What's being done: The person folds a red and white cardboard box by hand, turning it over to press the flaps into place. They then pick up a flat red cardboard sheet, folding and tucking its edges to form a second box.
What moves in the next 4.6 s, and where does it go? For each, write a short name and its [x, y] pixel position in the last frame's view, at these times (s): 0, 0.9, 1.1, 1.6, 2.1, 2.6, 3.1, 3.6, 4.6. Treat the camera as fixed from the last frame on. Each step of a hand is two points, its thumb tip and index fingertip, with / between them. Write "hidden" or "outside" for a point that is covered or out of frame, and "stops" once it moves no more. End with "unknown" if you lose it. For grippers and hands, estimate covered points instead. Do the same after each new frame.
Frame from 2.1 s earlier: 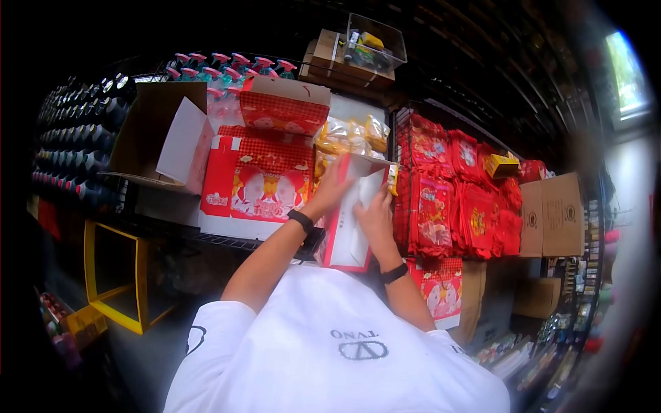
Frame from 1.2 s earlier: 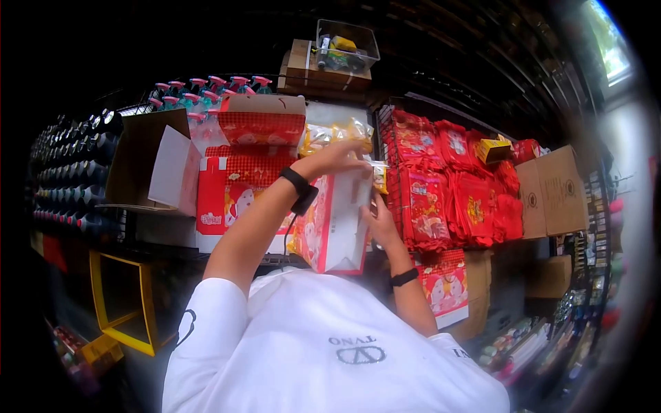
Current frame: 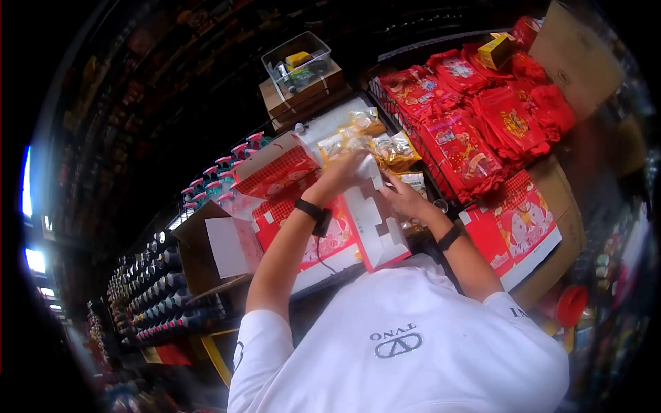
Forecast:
red and white cardboard gift box: [373, 217] [367, 214] [367, 214] [365, 215] [365, 217] [367, 215] [363, 219] stops
left hand: [365, 181]/[368, 153] [352, 195]/[345, 185] [357, 201]/[352, 187] [365, 208]/[359, 193] [368, 206]/[349, 184] [363, 197]/[348, 185] [350, 194]/[339, 184] stops
right hand: [380, 190]/[377, 171] [370, 197]/[373, 165] [372, 195]/[374, 164] [370, 199]/[368, 167] [370, 199]/[368, 169] [360, 191]/[370, 165] [351, 186]/[348, 163] [351, 184]/[350, 159] [348, 178]/[350, 159]

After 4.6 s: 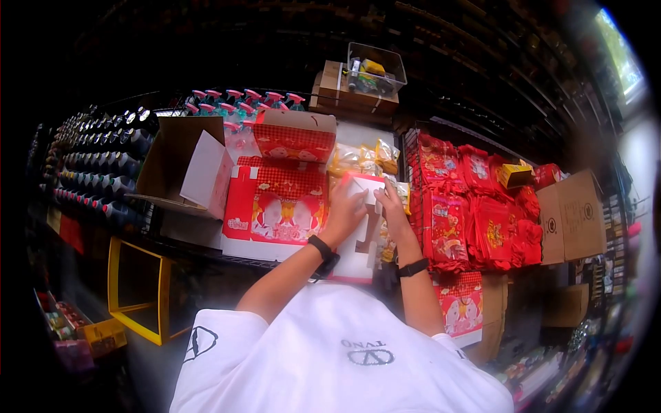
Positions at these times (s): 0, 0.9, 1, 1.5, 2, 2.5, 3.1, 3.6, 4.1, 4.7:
left hand: [365, 208]/[365, 192] [363, 209]/[356, 183] [363, 210]/[356, 184] [369, 221]/[362, 194] [366, 223]/[364, 199] [366, 223]/[359, 191] [367, 222]/[357, 190] [364, 189]/[364, 178] [369, 202]/[361, 170] [367, 205]/[364, 174]
right hand: [377, 192]/[381, 178] [368, 199]/[380, 182] [368, 198]/[380, 182] [369, 197]/[378, 180] [369, 208]/[377, 184] [367, 207]/[379, 185] [367, 209]/[377, 186] [368, 210]/[374, 189] [371, 201]/[377, 192] [371, 199]/[382, 185]

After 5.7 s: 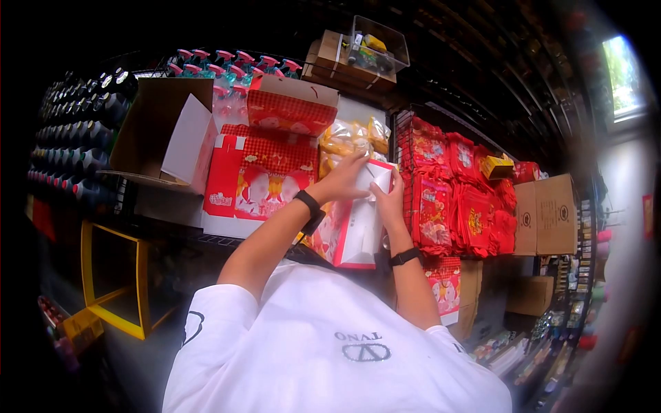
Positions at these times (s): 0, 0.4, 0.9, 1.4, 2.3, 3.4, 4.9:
red and white cardboard gift box: [354, 215] [354, 215] [354, 216] [358, 214] [365, 213] [368, 215] [359, 208]
left hand: [365, 194]/[367, 155] [367, 197]/[368, 155] [364, 199]/[369, 158] [360, 211]/[366, 169] [351, 248]/[376, 212] [353, 249]/[375, 215] [371, 189]/[373, 160]
right hand: [372, 184]/[391, 168] [371, 191]/[389, 171] [369, 195]/[389, 171] [367, 206]/[388, 186] [365, 242]/[393, 216] [370, 243]/[390, 219] [372, 244]/[364, 235]

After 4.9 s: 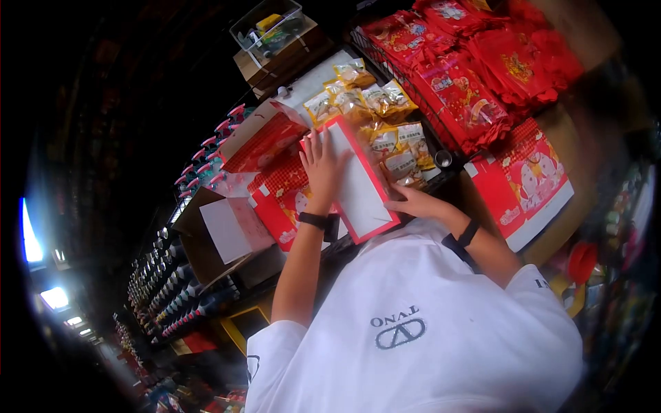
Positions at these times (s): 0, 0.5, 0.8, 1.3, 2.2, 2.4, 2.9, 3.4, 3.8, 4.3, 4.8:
red and white cardboard gift box: [351, 179] [352, 182] [358, 172] [354, 177] [310, 160] [303, 151] [319, 162] [332, 179] [349, 186] [345, 196] [338, 221]
left hand: [349, 152]/[325, 129] [325, 142]/[310, 134] [348, 189]/[329, 162] [360, 209]/[334, 181] [306, 221]/[296, 204] [289, 220]/[274, 198] [274, 220]/[255, 192] [296, 280]/[284, 251] [294, 262]/[266, 227] [308, 253]/[260, 213] [312, 272]/[270, 239]
right hand: [384, 204]/[386, 191] [385, 217]/[385, 218] [380, 192]/[382, 203] [368, 193]/[374, 193] [371, 96]/[372, 101] [399, 115]/[389, 119] [411, 191]/[401, 141] [438, 195]/[419, 155] [441, 177]/[430, 146] [419, 170]/[412, 159] [393, 176]/[392, 173]

